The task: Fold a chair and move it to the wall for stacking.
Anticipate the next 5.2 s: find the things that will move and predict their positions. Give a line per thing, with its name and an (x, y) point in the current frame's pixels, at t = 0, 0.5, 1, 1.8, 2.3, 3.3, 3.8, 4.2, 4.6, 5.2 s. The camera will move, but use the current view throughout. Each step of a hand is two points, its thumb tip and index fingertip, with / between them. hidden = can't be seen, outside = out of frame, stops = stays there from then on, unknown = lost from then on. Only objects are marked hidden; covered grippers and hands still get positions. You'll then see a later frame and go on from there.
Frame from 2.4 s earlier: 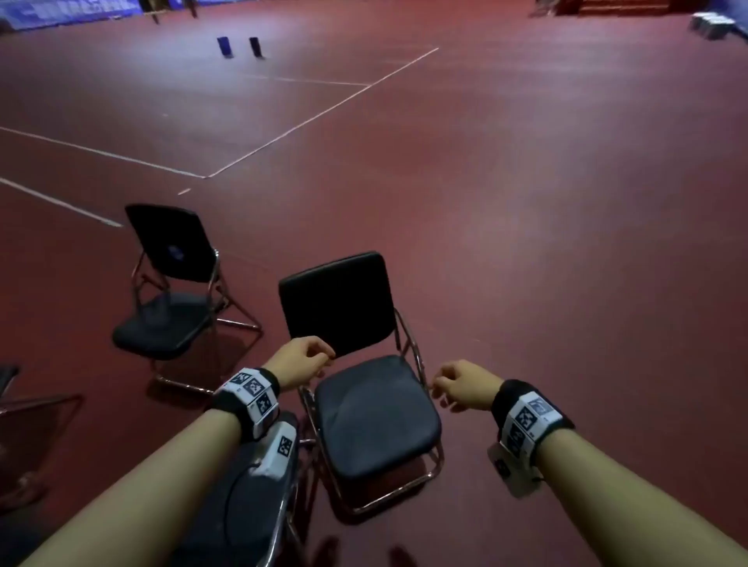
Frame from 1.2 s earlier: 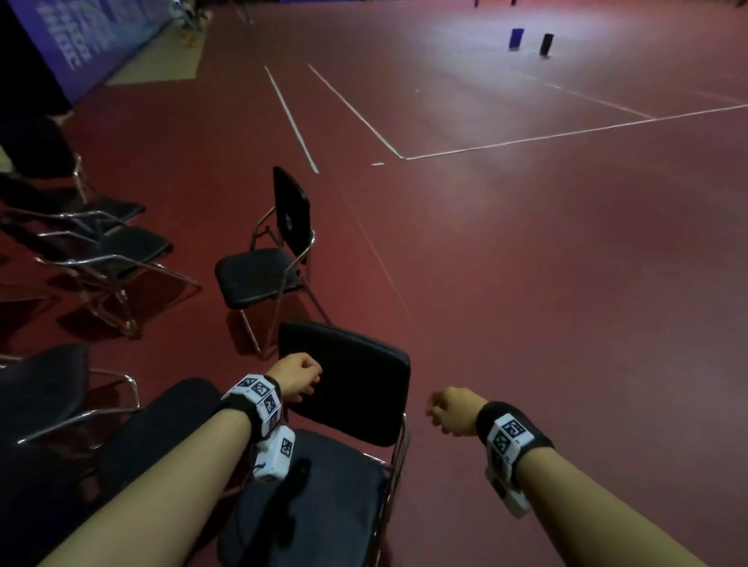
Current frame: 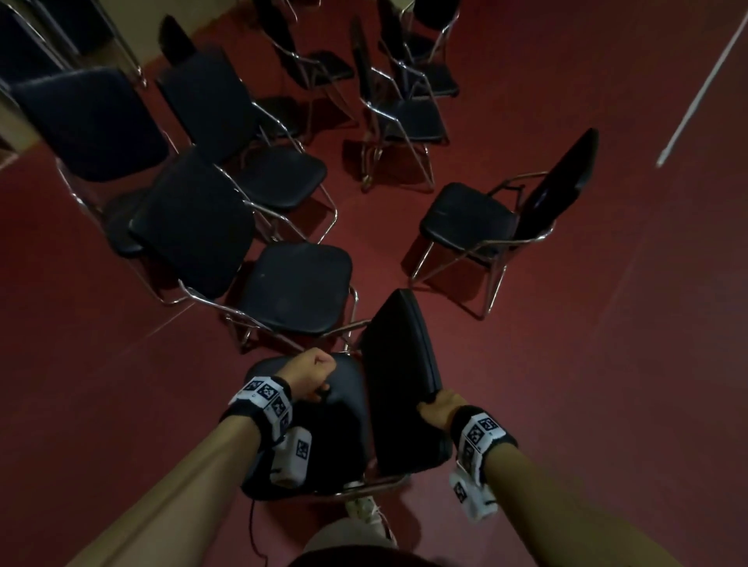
black padded folding chair with chrome frame: (356, 409) (328, 416) (331, 420) (330, 418) (327, 413) (345, 411) (351, 387) (372, 394) (386, 401) (411, 394)
left hand: (333, 365)/(335, 368) (337, 378)/(304, 355) (330, 376)/(297, 348) (326, 378)/(305, 359) (326, 377)/(302, 353) (311, 355)/(289, 349) (359, 324)/(339, 327) (347, 337)/(355, 361) (319, 377)/(304, 392) (362, 361)/(370, 385)
right hand: (419, 407)/(434, 405) (346, 411)/(344, 410) (397, 386)/(400, 380) (387, 386)/(405, 378) (388, 388)/(399, 395) (394, 363)/(394, 375) (363, 330)/(355, 357) (360, 346)/(385, 365) (392, 356)/(409, 366) (405, 358)/(433, 352)

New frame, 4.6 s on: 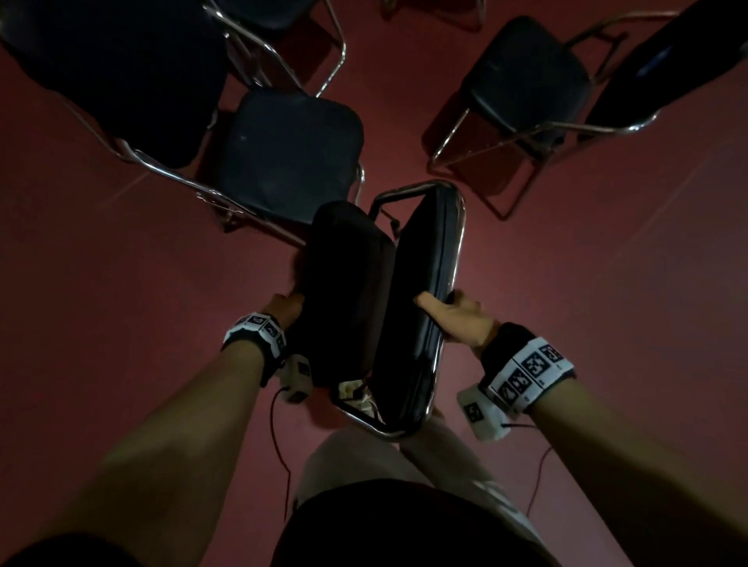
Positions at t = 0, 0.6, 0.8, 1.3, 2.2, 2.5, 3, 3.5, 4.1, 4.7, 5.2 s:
black padded folding chair with chrome frame: (383, 304) (417, 303) (424, 307) (430, 312) (461, 331) (465, 408) (400, 495) (221, 501) outside outside outside
left hand: (308, 296)/(290, 307) (365, 286)/(374, 320) (383, 282)/(386, 326) (390, 279)/(393, 281) (459, 269)/(463, 255) (428, 420)/(433, 365) (373, 527)/(356, 468) (186, 535)/(176, 483) outside outside outside
right hand: (411, 294)/(427, 299) (427, 296)/(464, 289) (423, 296)/(466, 290) (450, 303)/(484, 289) (483, 340)/(476, 283) (475, 396)/(435, 349) (423, 483)/(384, 451) (243, 495)/(214, 466) (4, 291)/outside outside outside

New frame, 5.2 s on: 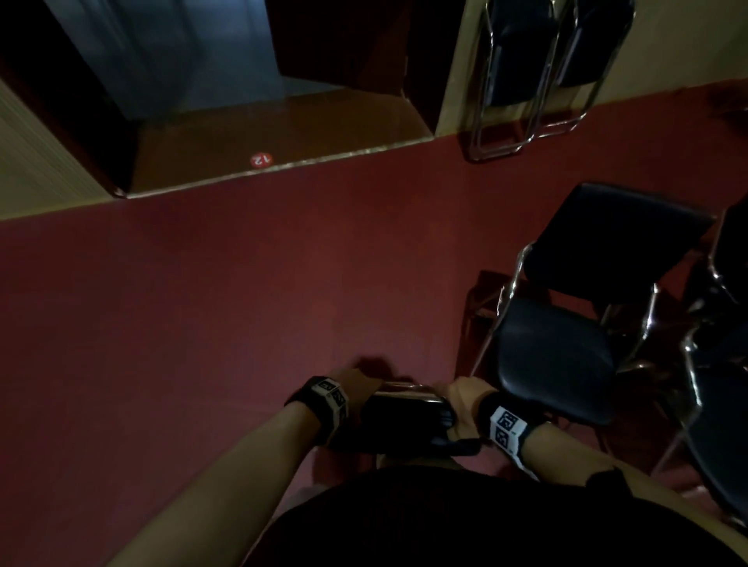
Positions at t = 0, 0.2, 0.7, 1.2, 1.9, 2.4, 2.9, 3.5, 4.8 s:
black padded folding chair with chrome frame: (407, 421) (391, 344) (369, 262) (431, 178) (461, 121) (491, 82) (542, 56) (550, 35) (557, 5)
left hand: (375, 420)/(378, 396) (363, 348)/(375, 318) (344, 265)/(363, 255) (404, 176)/(429, 168) (449, 110)/(449, 113) (472, 80)/(484, 77) (538, 44)/(533, 51) (532, 33)/(539, 33) (538, 2)/outside
right hand: (443, 434)/(434, 398) (423, 362)/(419, 334) (389, 272)/(398, 256) (449, 188)/(455, 181) (471, 132)/(482, 131) (502, 89)/(511, 88) (555, 61)/(560, 63) (565, 32)/(566, 37) outside

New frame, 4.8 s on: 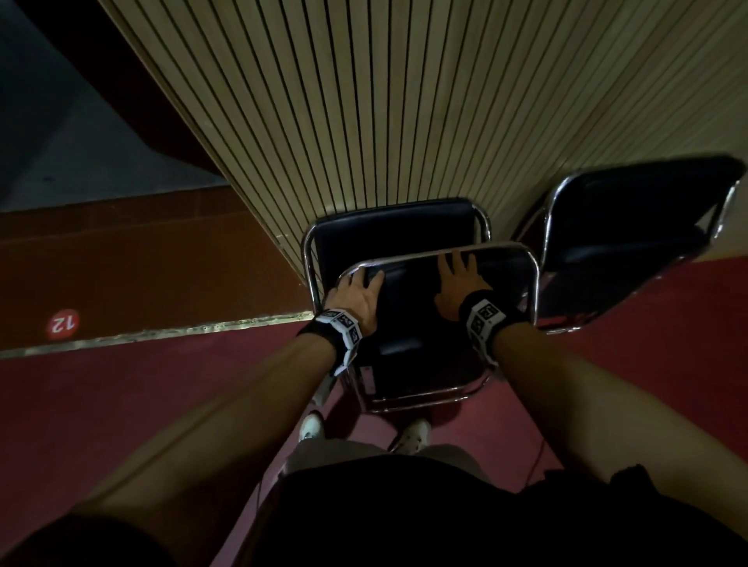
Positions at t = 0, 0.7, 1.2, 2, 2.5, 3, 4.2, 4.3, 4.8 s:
black padded folding chair with chrome frame: (427, 321) (465, 306) (465, 306) hidden hidden hidden hidden hidden hidden
left hand: (371, 319)/(377, 272) (415, 501)/(422, 494) outside outside outside outside unknown
right hand: (438, 298)/(442, 256) outside outside outside outside outside unknown

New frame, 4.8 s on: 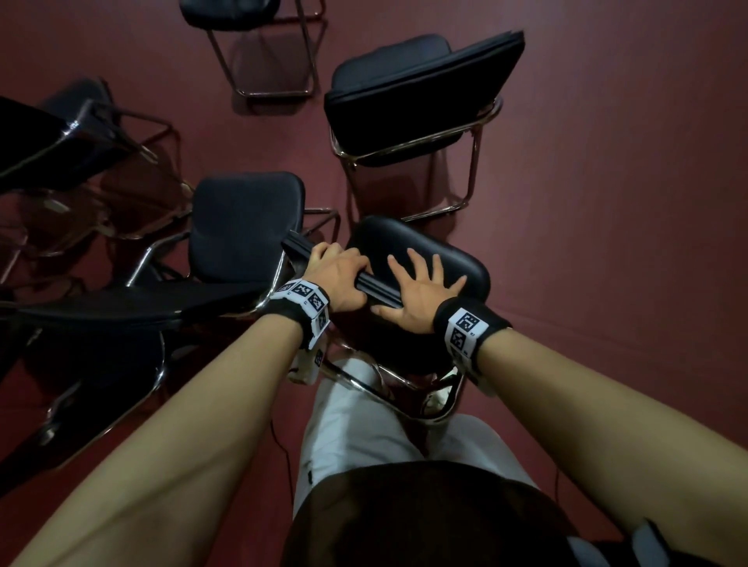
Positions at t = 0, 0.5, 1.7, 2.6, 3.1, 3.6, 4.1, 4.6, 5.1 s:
black padded folding chair with chrome frame: (395, 310) (399, 292) (410, 289) (402, 269) (405, 265) (390, 295) (346, 375) (285, 508) outside
left hand: (364, 295)/(368, 279) (370, 309)/(371, 282) (376, 324)/(385, 296) (366, 307)/(376, 288) (372, 300)/(383, 277) (366, 322)/(367, 282) (278, 356)/(218, 373) (284, 472)/(264, 485) outside
right hand: (373, 310)/(392, 258) (370, 319)/(386, 285) (462, 282)/(476, 258) (456, 265)/(472, 238) (453, 256)/(467, 235) (411, 283)/(439, 276) (375, 348)/(414, 329) (378, 449)/(387, 420) (322, 541)/(304, 510)

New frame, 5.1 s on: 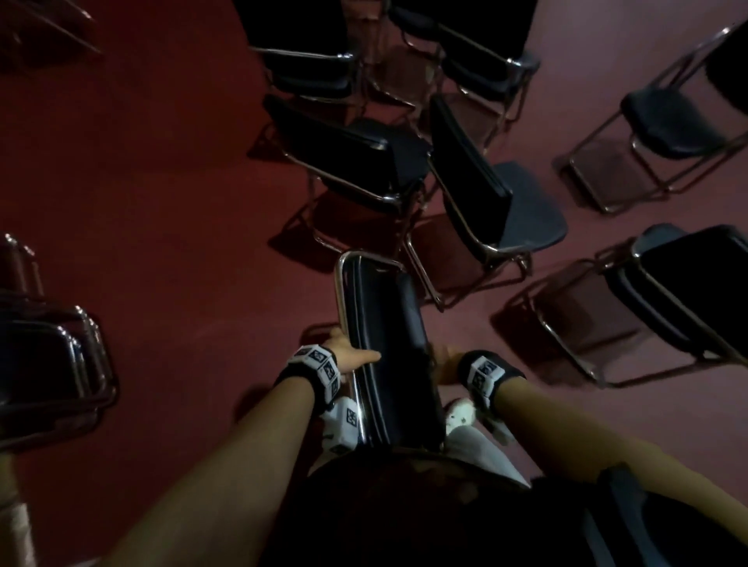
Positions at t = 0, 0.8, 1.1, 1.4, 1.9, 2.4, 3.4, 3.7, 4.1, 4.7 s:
black padded folding chair with chrome frame: (389, 351) (280, 305) (234, 302) (160, 316) (42, 291) (15, 234) outside outside outside outside
left hand: (381, 355)/(343, 335) (266, 299)/(242, 299) (183, 316)/(178, 323) (105, 369)/(103, 359) outside outside outside outside outside outside
right hand: (430, 375)/(427, 351) (273, 284)/(230, 286) (221, 271)/(190, 274) (155, 283)/(147, 281) (44, 256)/(33, 249) (14, 197)/outside outside outside outside outside

